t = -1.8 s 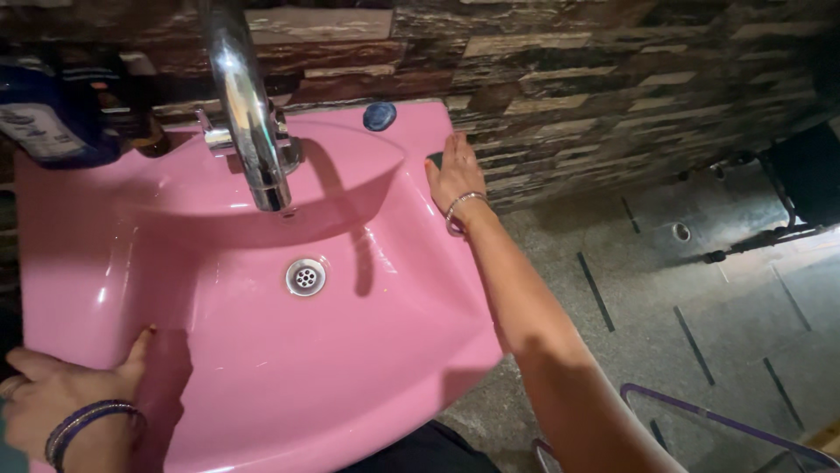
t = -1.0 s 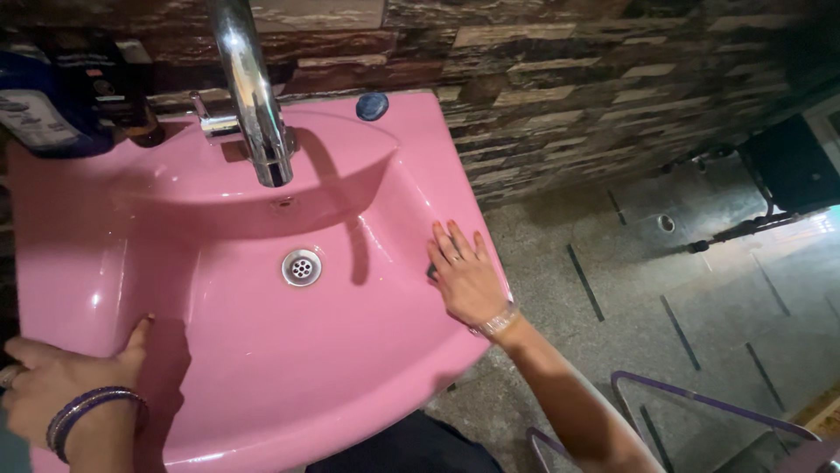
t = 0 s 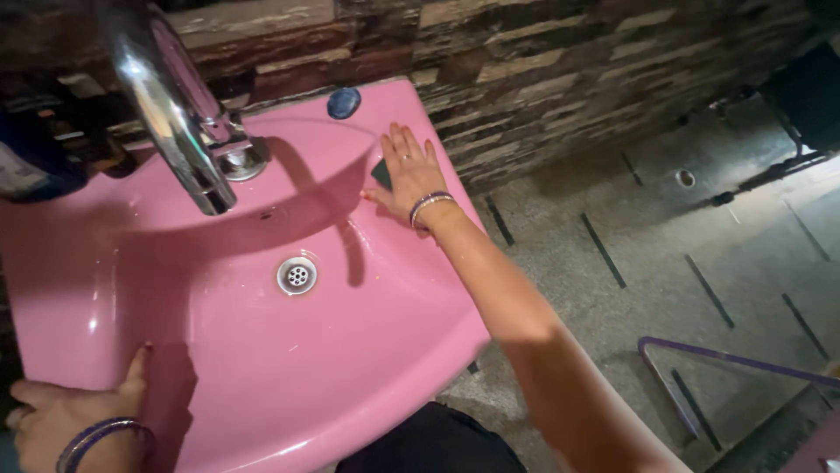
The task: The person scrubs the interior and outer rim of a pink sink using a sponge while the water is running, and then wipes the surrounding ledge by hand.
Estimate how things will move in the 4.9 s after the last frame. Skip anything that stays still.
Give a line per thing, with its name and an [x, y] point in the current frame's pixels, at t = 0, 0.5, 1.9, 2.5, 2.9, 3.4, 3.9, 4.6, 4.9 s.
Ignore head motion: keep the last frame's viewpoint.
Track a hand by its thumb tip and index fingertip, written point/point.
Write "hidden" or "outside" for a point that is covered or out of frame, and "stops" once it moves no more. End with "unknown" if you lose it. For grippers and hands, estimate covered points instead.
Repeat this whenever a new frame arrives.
green scrub sponge: [385, 173] [468, 284] [339, 390] [354, 381] [398, 343] [232, 428] [403, 323] [407, 361] [419, 333]
left hand: [144, 358]/[29, 408] [144, 350]/[78, 392] [143, 404]/[6, 395] [156, 431]/[13, 424] [153, 418]/[18, 421] [151, 424]/[18, 431] stops
right hand: [368, 194]/[389, 134] [458, 292]/[468, 241] [328, 404]/[344, 381] [350, 410]/[353, 369] [373, 376]/[394, 328] outside/[228, 410] [393, 350]/[400, 330] [405, 359]/[403, 357] [421, 336]/[426, 326]

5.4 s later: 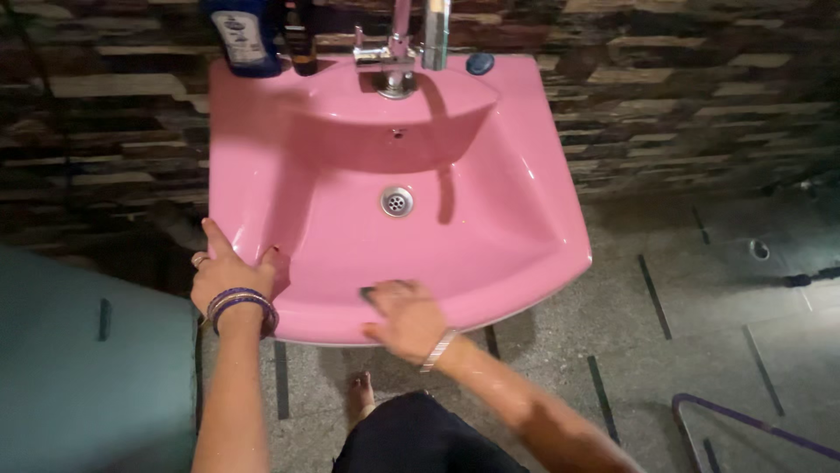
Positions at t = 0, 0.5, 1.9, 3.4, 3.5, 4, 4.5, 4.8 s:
green scrub sponge: [371, 294] [406, 282] [362, 297] [352, 291] [411, 284] [447, 276] [534, 252] [545, 256]
left hand: [275, 252]/[197, 218] [274, 253]/[197, 220] [270, 256]/[202, 231] [243, 259]/[235, 248] [241, 258]/[240, 249] [249, 300]/[287, 287] [336, 294]/[346, 287] [347, 303]/[349, 289]
right hand: [364, 330]/[368, 292] [371, 321]/[395, 279] [370, 347]/[359, 298] [349, 311]/[352, 287] [411, 300]/[413, 283] [436, 289]/[444, 265] [521, 268]/[527, 243] [527, 264]/[561, 237]

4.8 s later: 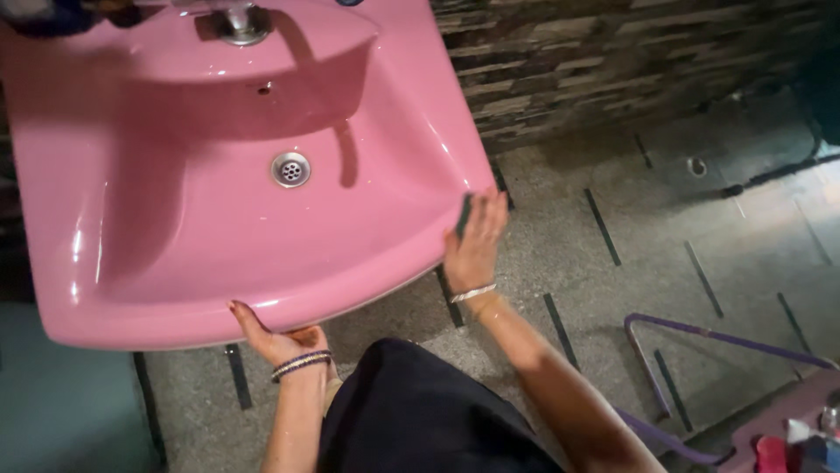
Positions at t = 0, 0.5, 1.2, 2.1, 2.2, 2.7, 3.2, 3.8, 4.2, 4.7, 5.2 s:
green scrub sponge: [465, 215] [396, 277] [166, 332] [269, 302] [189, 306] [245, 317] [224, 321] [397, 212] [359, 260] [375, 251] [362, 270]
left hand: [233, 308]/[245, 289] [244, 297]/[274, 287] [93, 419]/[166, 347] [80, 361]/[165, 290] [60, 367]/[114, 302] [25, 389]/[105, 313] [72, 354]/[47, 331] [292, 275]/[266, 262] [298, 261]/[284, 254] [299, 258]/[285, 252] [293, 250]/[284, 246]
right hand: [447, 227]/[478, 192] [403, 305]/[360, 309] [195, 362]/[132, 355] [282, 337]/[231, 325] [195, 348]/[130, 338] [264, 325]/[220, 318] [235, 349]/[174, 336] [370, 249]/[384, 194] [349, 279]/[349, 244] [357, 272]/[368, 232] [495, 195]/[492, 207]

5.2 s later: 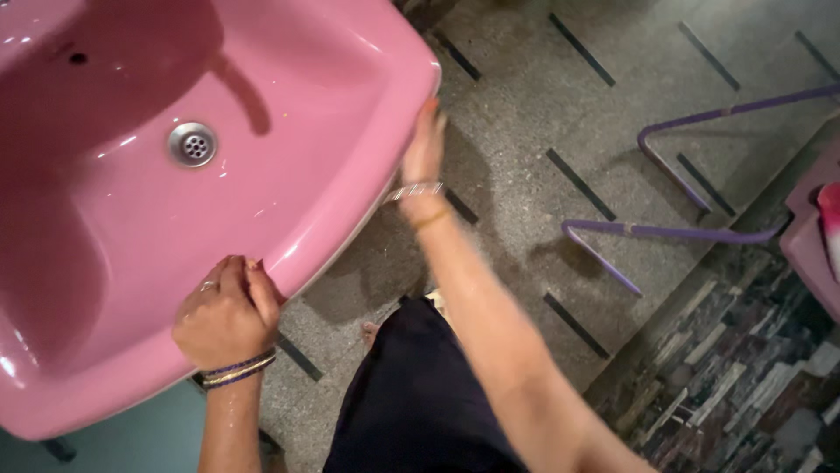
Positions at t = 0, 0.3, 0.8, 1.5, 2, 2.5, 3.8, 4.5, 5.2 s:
green scrub sponge: [334, 246] [334, 261] [346, 273] [364, 293] [401, 215] [439, 130] [358, 327] [275, 215] [275, 215]
left hand: [246, 262]/[237, 260] [244, 261]/[236, 263] [247, 264]/[236, 262] [262, 268]/[249, 277] [265, 270]/[249, 276] [283, 273]/[250, 286] [153, 314]/[161, 296] [195, 330]/[181, 346] [188, 328]/[174, 346]
right hand: [436, 97]/[447, 111] [331, 240]/[348, 234] [436, 111]/[388, 104] [360, 304]/[332, 287] [403, 204]/[369, 201] [443, 102]/[428, 95] [366, 299]/[360, 319] [158, 110]/[177, 108] outside

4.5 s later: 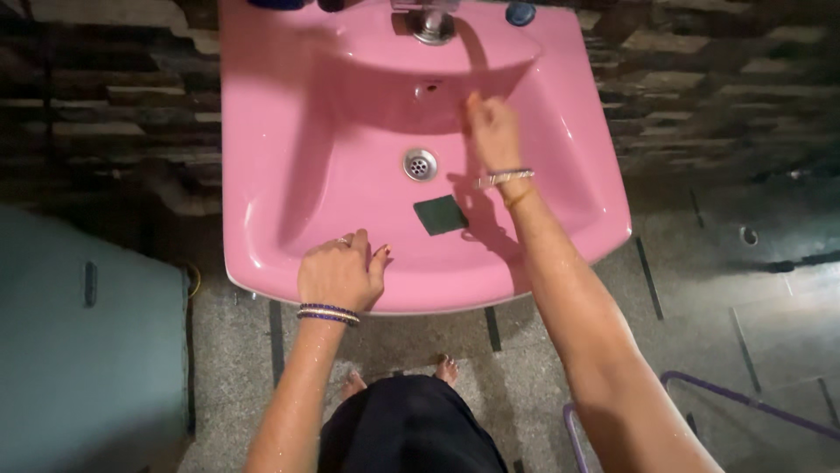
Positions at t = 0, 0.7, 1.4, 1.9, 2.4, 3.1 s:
chrome tap handle: [406, 4] outside outside stops
left hand: [388, 250]/[362, 252] [386, 245]/[360, 249] [415, 132]/[428, 130] [416, 112]/[431, 118] [310, 255]/[280, 234] [264, 293]/[276, 255]
right hand: [466, 108]/[466, 112] outside [456, 123]/[452, 119] [461, 86]/[461, 98] [313, 248]/[304, 239] [456, 119]/[438, 129]

